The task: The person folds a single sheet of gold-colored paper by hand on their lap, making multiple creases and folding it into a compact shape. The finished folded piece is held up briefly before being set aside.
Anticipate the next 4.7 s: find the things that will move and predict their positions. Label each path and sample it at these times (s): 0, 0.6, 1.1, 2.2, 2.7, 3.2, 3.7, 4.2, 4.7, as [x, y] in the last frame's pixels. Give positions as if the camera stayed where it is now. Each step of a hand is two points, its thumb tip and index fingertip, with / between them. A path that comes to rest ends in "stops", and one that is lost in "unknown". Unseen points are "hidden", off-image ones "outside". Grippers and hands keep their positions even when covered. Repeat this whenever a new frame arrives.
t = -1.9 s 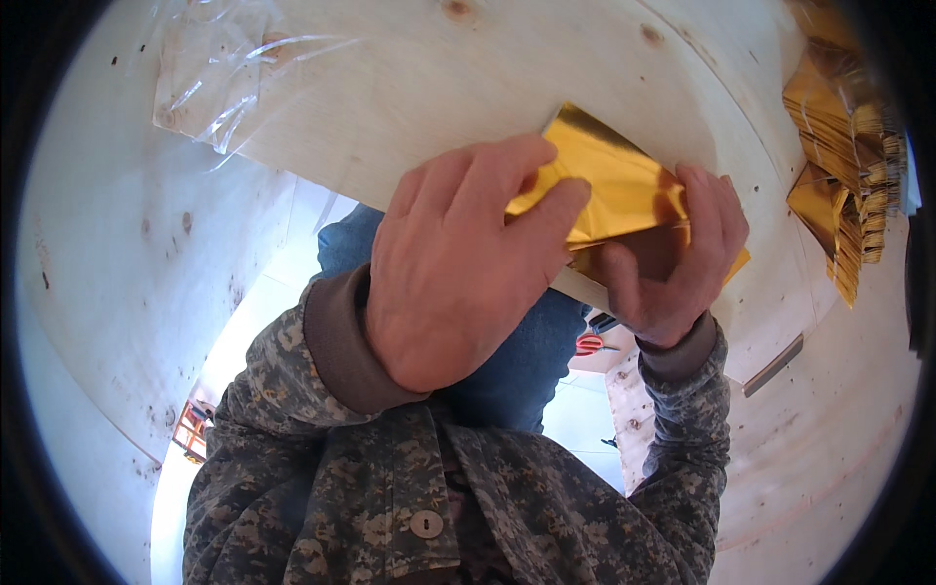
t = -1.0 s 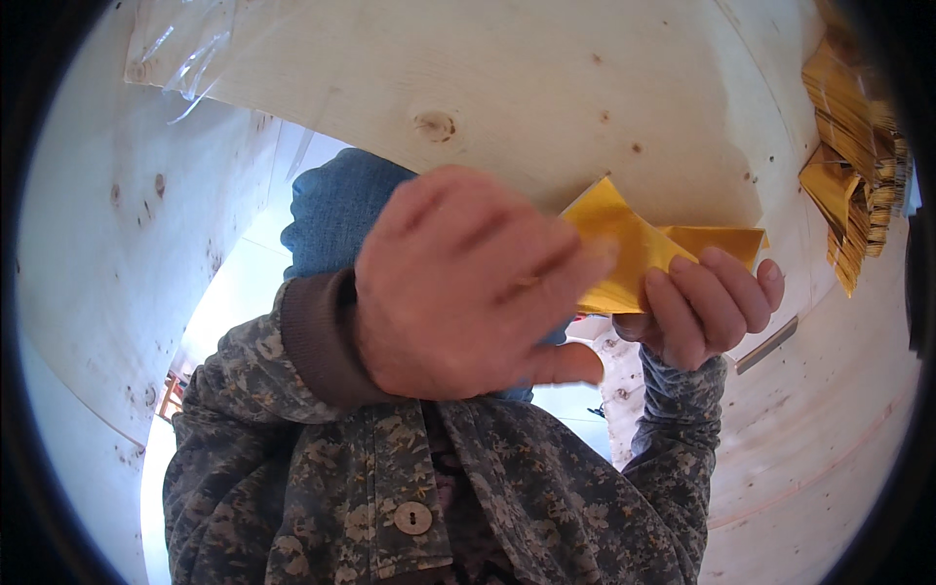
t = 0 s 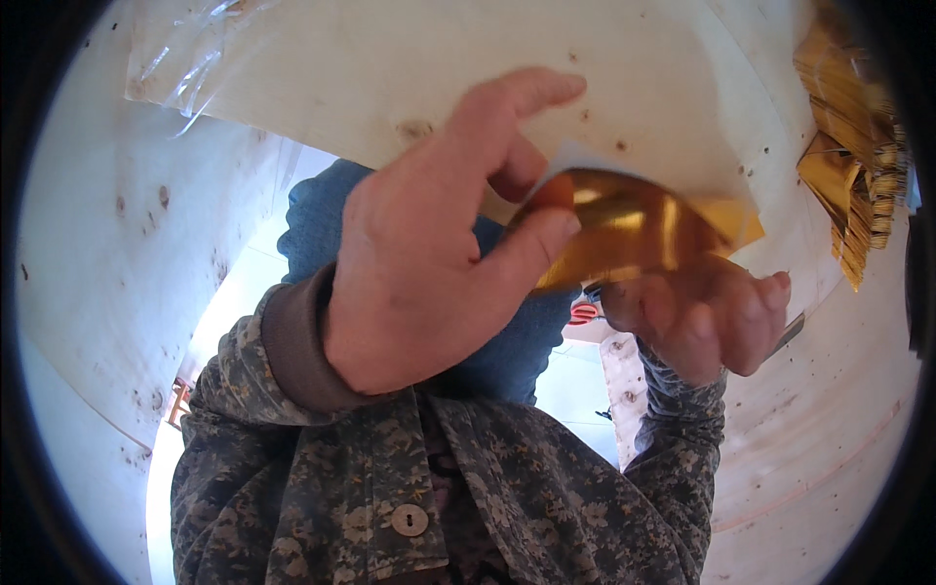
gold foil paper sheet: [629, 234] [618, 137] [601, 130] [597, 131] [605, 126] [599, 124] stops
left hand: [535, 210]/[562, 80] [524, 51]/outside [518, 26]/outside [523, 38]/outside [525, 107]/[537, 14] [519, 71]/[518, 0] [529, 27]/[506, 16] [520, 38]/[507, 1] [511, 67]/[511, 3]
right hand: [609, 285]/[671, 283] [562, 190]/[582, 106] [558, 191]/[567, 103] [559, 191]/[570, 103] [561, 193]/[570, 108] stops

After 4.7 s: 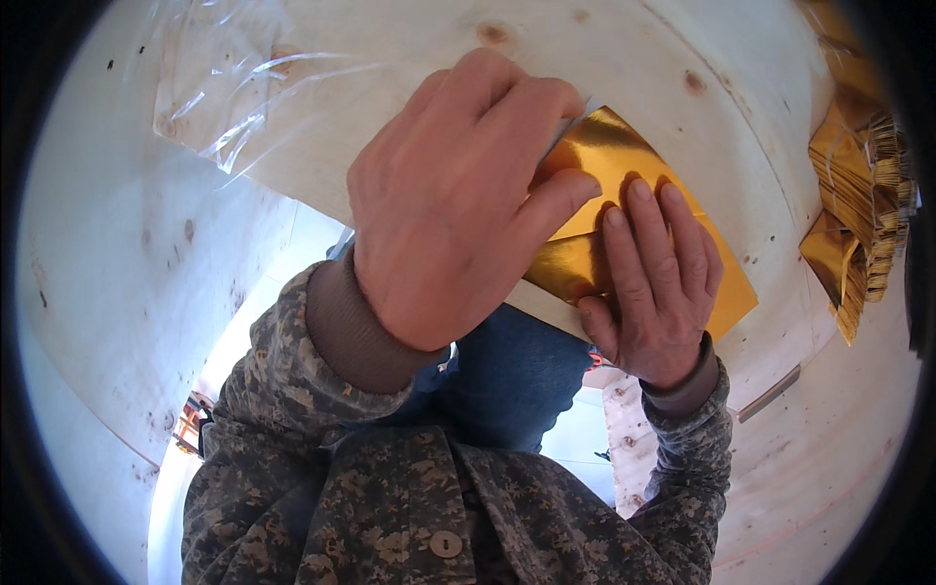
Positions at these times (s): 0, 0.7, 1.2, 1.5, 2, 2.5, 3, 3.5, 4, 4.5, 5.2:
gold foil paper sheet: [622, 227] [626, 229] [625, 232] [624, 229] [623, 228] [625, 226] [625, 224] [631, 246] [639, 257] stops
left hand: [553, 170]/[562, 111] [574, 154]/[585, 84] [562, 139]/[550, 121] [568, 137]/[548, 122] [573, 129]/[550, 120] [571, 127]/[546, 118] [564, 122]/[546, 120] [555, 113]/[535, 98] [542, 104]/[518, 92] [572, 137]/[542, 99] [573, 135]/[544, 128]
right hand: [583, 286]/[600, 210] [584, 282]/[602, 204] [584, 284]/[597, 207] [581, 284]/[599, 206] [581, 289]/[601, 206] [585, 286]/[599, 210] [585, 288]/[600, 211] [574, 285]/[595, 201] [639, 295]/[689, 258] [648, 300]/[693, 264] [661, 303]/[704, 262]

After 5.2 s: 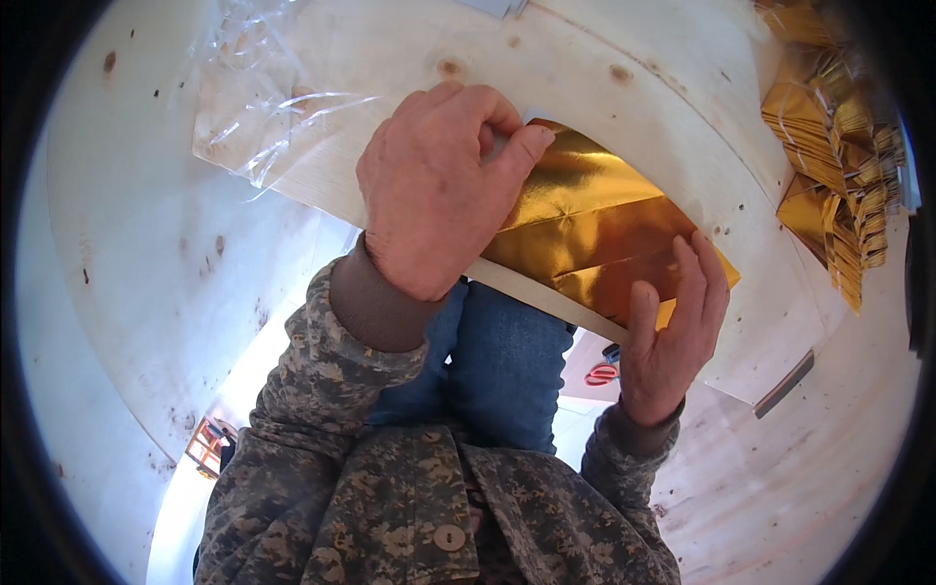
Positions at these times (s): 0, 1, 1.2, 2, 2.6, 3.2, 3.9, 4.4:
gold foil paper sheet: [600, 234] [595, 226] [593, 223] [587, 215] [600, 234] [604, 253] [577, 240] [602, 246]
left hand: [527, 138]/[504, 135] [520, 144]/[498, 145] [522, 141]/[498, 142] [517, 141]/[491, 147] [502, 139]/[483, 148] [464, 113]/[442, 120] [421, 97]/[407, 102] [572, 213]/[623, 155]
right hand: [634, 280]/[677, 241] [528, 271]/[560, 208] [525, 271]/[560, 209] unknown

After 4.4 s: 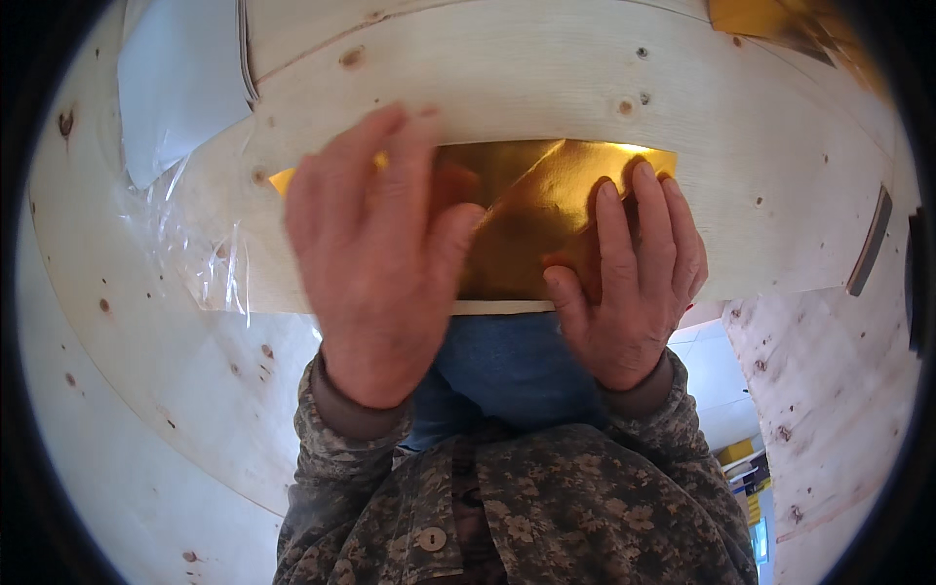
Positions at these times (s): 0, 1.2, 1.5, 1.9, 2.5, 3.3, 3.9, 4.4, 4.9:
gold foil paper sheet: [490, 222] [518, 218] stops
left hand: [437, 209]/[422, 126] [480, 201]/[479, 182] [515, 204]/[490, 174] [500, 166]/[477, 163] [506, 153]/[484, 160] stops

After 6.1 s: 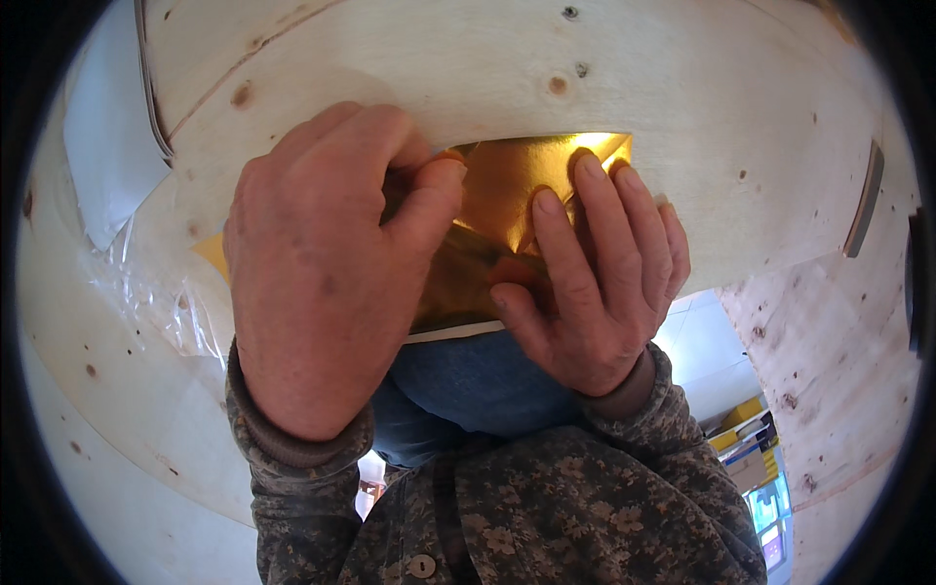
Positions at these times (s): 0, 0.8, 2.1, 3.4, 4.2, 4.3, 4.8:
gold foil paper sheet: [456, 241] [461, 247] [383, 244] [381, 237] stops
left hand: [420, 163]/[388, 183] [436, 165]/[399, 178] [268, 250]/[261, 269] stops
right hand: [494, 282]/[538, 194] [508, 276]/[548, 192] [544, 277]/[589, 186] [558, 278]/[605, 183] stops

